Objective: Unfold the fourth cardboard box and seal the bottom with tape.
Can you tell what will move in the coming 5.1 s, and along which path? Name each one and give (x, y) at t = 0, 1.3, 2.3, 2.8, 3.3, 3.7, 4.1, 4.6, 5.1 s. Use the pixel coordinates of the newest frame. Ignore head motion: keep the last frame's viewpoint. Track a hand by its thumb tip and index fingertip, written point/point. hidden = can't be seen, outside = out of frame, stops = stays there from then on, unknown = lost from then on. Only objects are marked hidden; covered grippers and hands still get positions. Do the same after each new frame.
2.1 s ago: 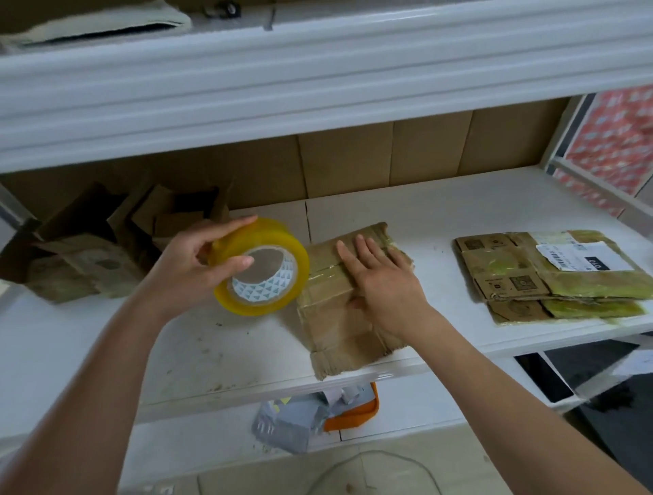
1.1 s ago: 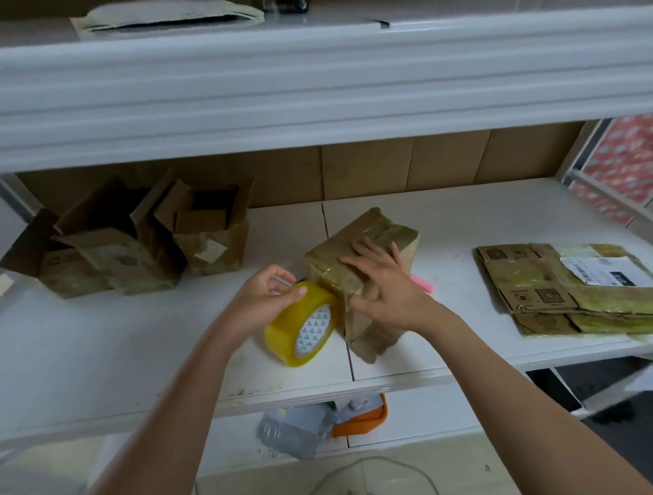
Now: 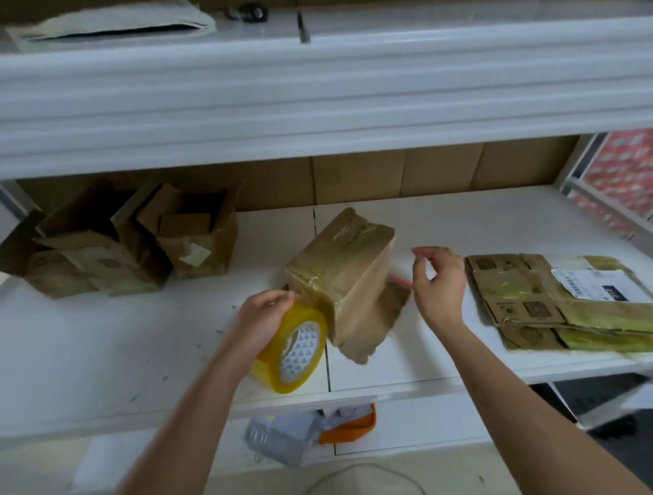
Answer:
yellow tape roll: (291, 347) (288, 349) (267, 348) (260, 352) (266, 345) (262, 345) (259, 346) (255, 351) (256, 357)
pink utility knife: (400, 281) (340, 266) (318, 258) (334, 285) (325, 302) (336, 293) (339, 305) (370, 263) (402, 305)
left hand: (288, 287)/(298, 293) (287, 294)/(299, 295) (293, 298)/(290, 297) (268, 296)/(275, 302) (276, 292)/(278, 296) (269, 291)/(272, 294) (266, 289)/(268, 296) (275, 299)/(260, 303) (286, 345)/(272, 315)
right hand: (420, 256)/(411, 250) (333, 288)/(325, 252) (300, 279)/(307, 254) (310, 281)/(312, 283) (306, 301)/(310, 304) (313, 291)/(319, 296) (314, 302)/(322, 309) (350, 257)/(348, 254) (398, 320)/(394, 305)

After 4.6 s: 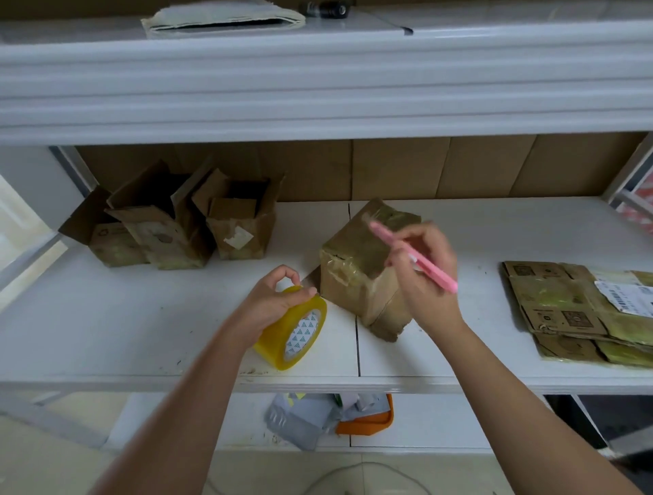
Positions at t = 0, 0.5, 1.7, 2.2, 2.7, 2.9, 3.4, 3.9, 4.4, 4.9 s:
yellow tape roll: (293, 329) (293, 332) (301, 322) (306, 320) (310, 319) (308, 318) (304, 322) (302, 318) (232, 300) (227, 309)
pink utility knife: (412, 254) (435, 302) (430, 305) stops
left hand: (315, 282)/(300, 285) (326, 324)/(313, 296) (315, 323)/(309, 292) (313, 314)/(312, 288) (320, 309)/(309, 290) (322, 309)/(312, 289) (315, 313)/(310, 284) (267, 325)/(271, 292) (210, 311)/(224, 274) (189, 316)/(199, 276)
right hand: (394, 246)/(394, 243) (432, 315)/(428, 300) (321, 300)/(319, 311) (316, 287)/(311, 294) (322, 297)/(327, 262) (319, 306)/(332, 280) (308, 300)/(312, 292) (316, 293)/(310, 303) (260, 293)/(254, 301) (254, 309)/(255, 325)

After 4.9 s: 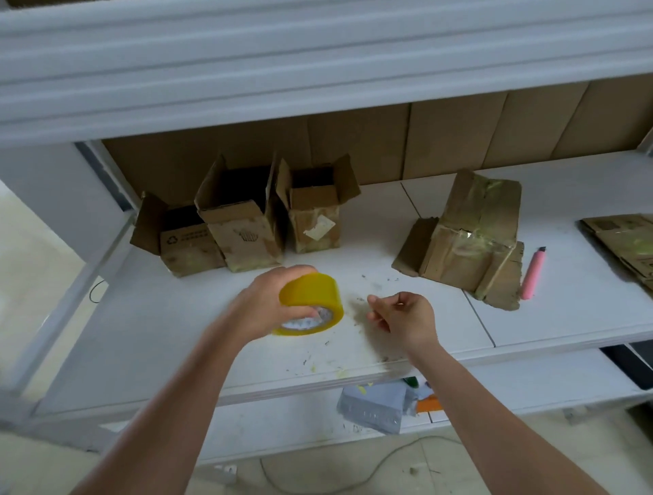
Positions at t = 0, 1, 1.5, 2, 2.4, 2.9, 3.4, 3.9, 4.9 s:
yellow tape roll: (308, 304) (292, 302) stops
taped brown cardboard box: (470, 234) (470, 234) (458, 248) (459, 249) (461, 249) (459, 250) (458, 251) (452, 249) (450, 248)
left hand: (320, 311)/(314, 269) (378, 265)/(380, 235) (462, 274)/(491, 241) (486, 267)/(490, 244) (495, 265)/(491, 245) (470, 272)/(488, 245) (470, 271)/(489, 243) (486, 269)/(479, 245) (469, 272)/(465, 236)
right hand: (371, 296)/(375, 312) (471, 285)/(478, 264) (520, 281)/(504, 238) (500, 271)/(500, 241) (517, 280)/(504, 278) (505, 277)/(508, 302) (490, 288)/(486, 299) (474, 277)/(485, 297) (486, 263)/(488, 243)

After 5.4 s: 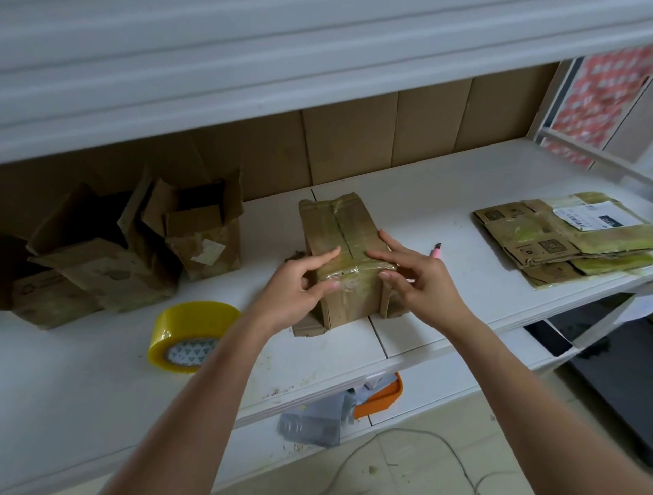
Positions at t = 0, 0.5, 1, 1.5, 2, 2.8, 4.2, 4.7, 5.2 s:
yellow tape roll: (192, 336) (192, 336) (192, 336) (192, 336) (201, 339) (182, 341) (224, 281) (279, 293) (278, 295)
left hand: (338, 280)/(343, 243) (333, 277)/(341, 243) (346, 278)/(342, 244) (288, 283)/(282, 226) (201, 307)/(195, 315) (158, 309)/(182, 303) (237, 279)/(223, 246) (307, 290)/(298, 255) (307, 292)/(299, 259)
right hand: (381, 273)/(369, 254) (382, 270)/(368, 253) (367, 278)/(371, 259) (376, 283)/(375, 220) (268, 342)/(254, 326) (256, 338)/(240, 344) (333, 240)/(335, 241) (399, 241)/(401, 241) (397, 246)/(399, 244)

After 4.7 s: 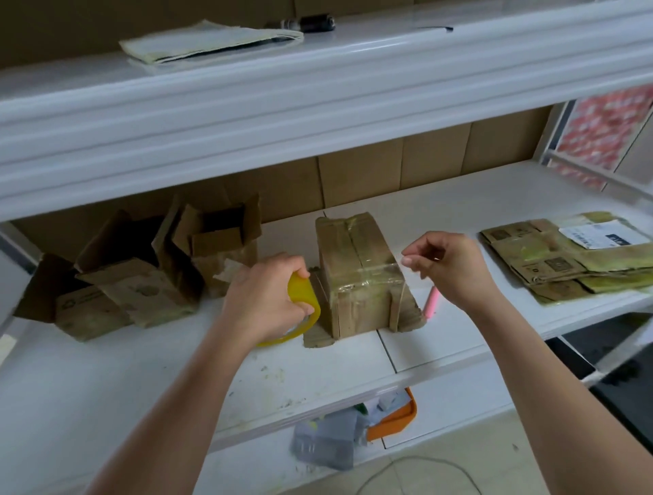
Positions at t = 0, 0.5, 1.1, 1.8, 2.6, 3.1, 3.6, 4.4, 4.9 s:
yellow tape roll: (293, 308) (295, 309) (305, 326) (306, 328) (303, 334) (302, 335) (289, 357) (297, 362) (296, 361)
taped brown cardboard box: (359, 276) (359, 276) (359, 276) (359, 276) (343, 273) (343, 269) (338, 268) (346, 269) (346, 269)
pink utility knife: (432, 301) (432, 301) (432, 301) (432, 301) (432, 301) (432, 301) (432, 301) (432, 313) (357, 310)
left hand: (318, 304)/(311, 272) (319, 307)/(312, 276) (332, 318)/(323, 292) (334, 319)/(326, 293) (331, 327)/(322, 296) (307, 294)/(313, 280) (316, 308)/(317, 300) (316, 305)/(318, 315) (313, 305)/(317, 317)
right hand: (404, 260)/(405, 260) (403, 265)/(404, 263) (399, 269)/(398, 268) (398, 279)/(403, 258) (366, 275)/(363, 265) (331, 281)/(340, 266) (328, 279)/(350, 268) (445, 310)/(442, 301) (334, 298)/(327, 286)

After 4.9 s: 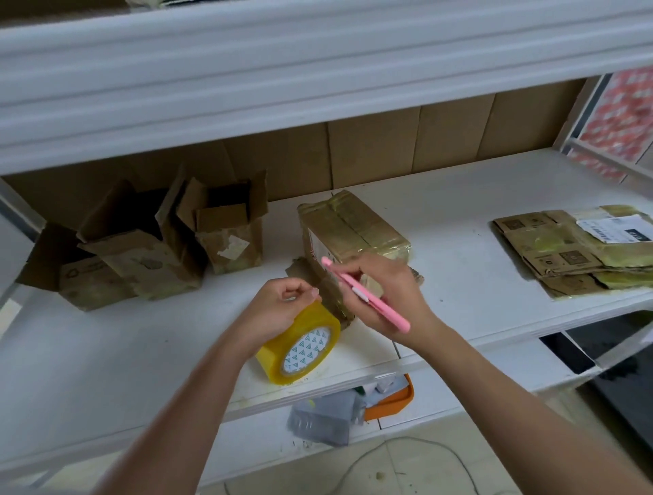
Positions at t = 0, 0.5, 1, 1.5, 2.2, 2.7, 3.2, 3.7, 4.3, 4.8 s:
yellow tape roll: (300, 342) (298, 340) (290, 339) (301, 345) (262, 337) (202, 355) (210, 358) (208, 339) stops
pink utility knife: (366, 294) (379, 305) (446, 275) (442, 310) stops
left hand: (319, 286)/(323, 299) (312, 284)/(317, 296) (295, 280)/(301, 288) (321, 287)/(321, 301) (249, 340)/(242, 311) (232, 336)/(212, 313) (258, 315)/(246, 288) (334, 264)/(340, 274) (338, 275)/(328, 272) (368, 262)/(362, 245)
right hand: (342, 280)/(335, 267) (353, 297)/(357, 304) (425, 255)/(418, 244) (408, 306)/(403, 296) (300, 309)/(304, 331) (257, 334)/(266, 345) (326, 313)/(330, 301) (398, 242)/(383, 238) (397, 251)/(386, 237) (381, 263)/(386, 245)

